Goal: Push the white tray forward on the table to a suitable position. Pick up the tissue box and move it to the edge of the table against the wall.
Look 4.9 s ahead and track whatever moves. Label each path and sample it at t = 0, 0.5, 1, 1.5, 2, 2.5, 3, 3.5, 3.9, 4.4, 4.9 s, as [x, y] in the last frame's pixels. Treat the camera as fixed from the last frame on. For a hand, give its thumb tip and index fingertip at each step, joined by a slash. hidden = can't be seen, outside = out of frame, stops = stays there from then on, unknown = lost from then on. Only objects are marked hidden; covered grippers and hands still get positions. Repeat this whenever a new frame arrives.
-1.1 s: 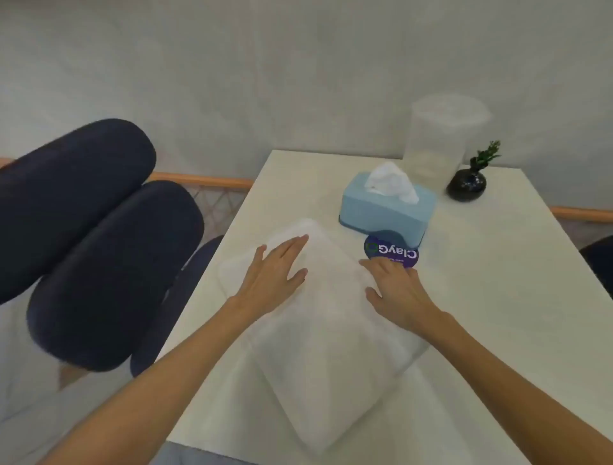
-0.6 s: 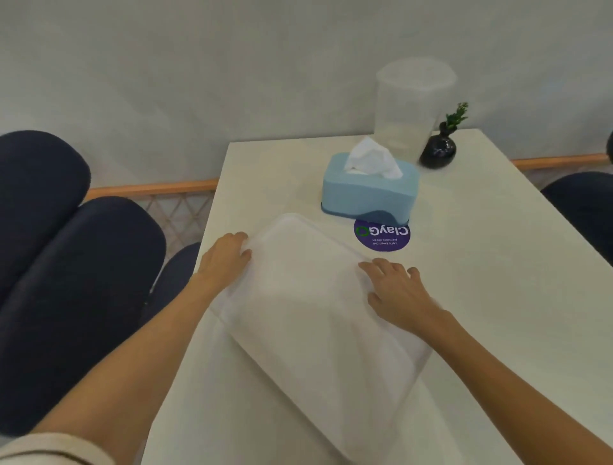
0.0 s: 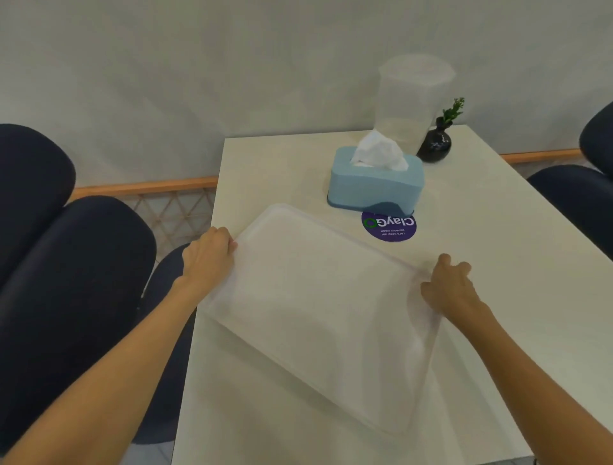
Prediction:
white plastic tray: [326, 305] [332, 277] [318, 274] [323, 273] [314, 283] stops
light blue tissue box: [376, 179] [376, 179] [376, 179] [376, 179] [376, 179] [379, 177] [337, 147] [269, 144] [260, 140] [259, 135] [259, 131]
left hand: [231, 239]/[225, 243] [220, 260]/[214, 264] [207, 269]/[205, 273] [218, 262]/[208, 252] [333, 168]/[323, 164] [347, 155]/[339, 170] [303, 134]/[293, 136] [256, 149]/[242, 137] [250, 146]/[233, 132] [246, 148]/[229, 138] [235, 153]/[229, 149]
right hand: [430, 283]/[442, 269] [428, 236]/[428, 228] [401, 230]/[398, 224] [410, 224]/[405, 219] [434, 180]/[439, 171] [409, 167]/[408, 174] [363, 134]/[370, 137] [280, 137]/[299, 126] [268, 128]/[286, 118] [269, 122]/[289, 115] [283, 128]/[299, 119]

